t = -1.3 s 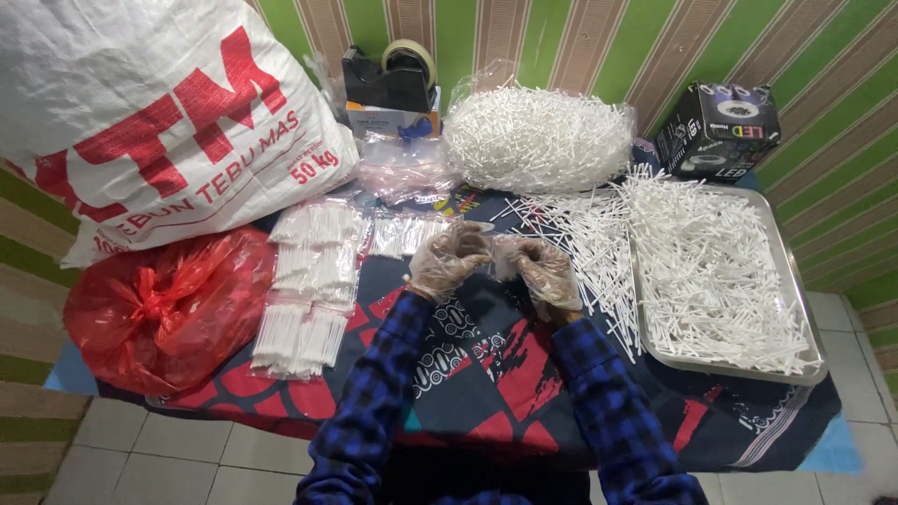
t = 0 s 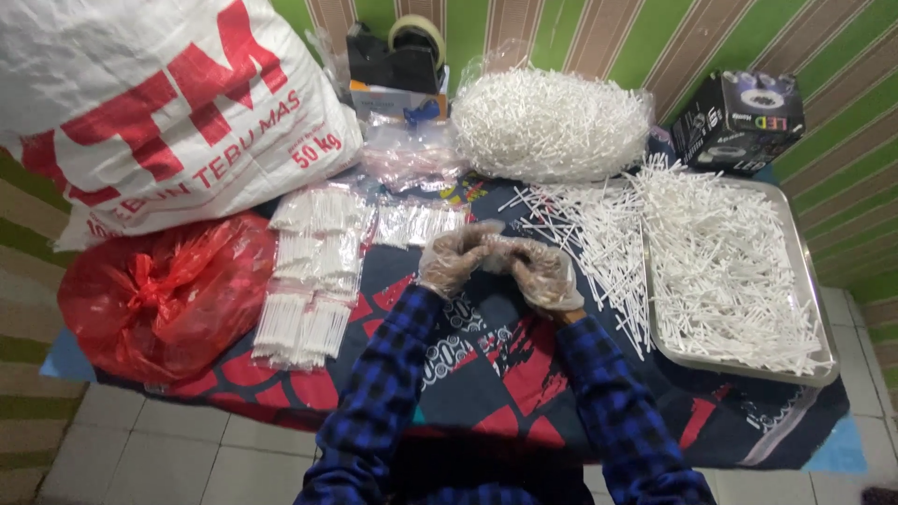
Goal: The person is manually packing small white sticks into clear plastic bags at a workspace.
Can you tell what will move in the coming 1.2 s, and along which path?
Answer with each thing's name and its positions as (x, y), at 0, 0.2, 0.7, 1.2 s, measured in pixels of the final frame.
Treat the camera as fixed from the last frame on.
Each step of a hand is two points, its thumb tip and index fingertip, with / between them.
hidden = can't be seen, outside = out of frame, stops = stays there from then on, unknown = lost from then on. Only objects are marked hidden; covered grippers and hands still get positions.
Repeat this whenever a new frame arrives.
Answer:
left hand: (505, 243)/(503, 224) (497, 251)/(484, 210) (487, 252)/(491, 246) (504, 248)/(496, 232)
right hand: (516, 256)/(513, 241) (517, 255)/(518, 234) (512, 263)/(505, 261) (511, 256)/(506, 255)

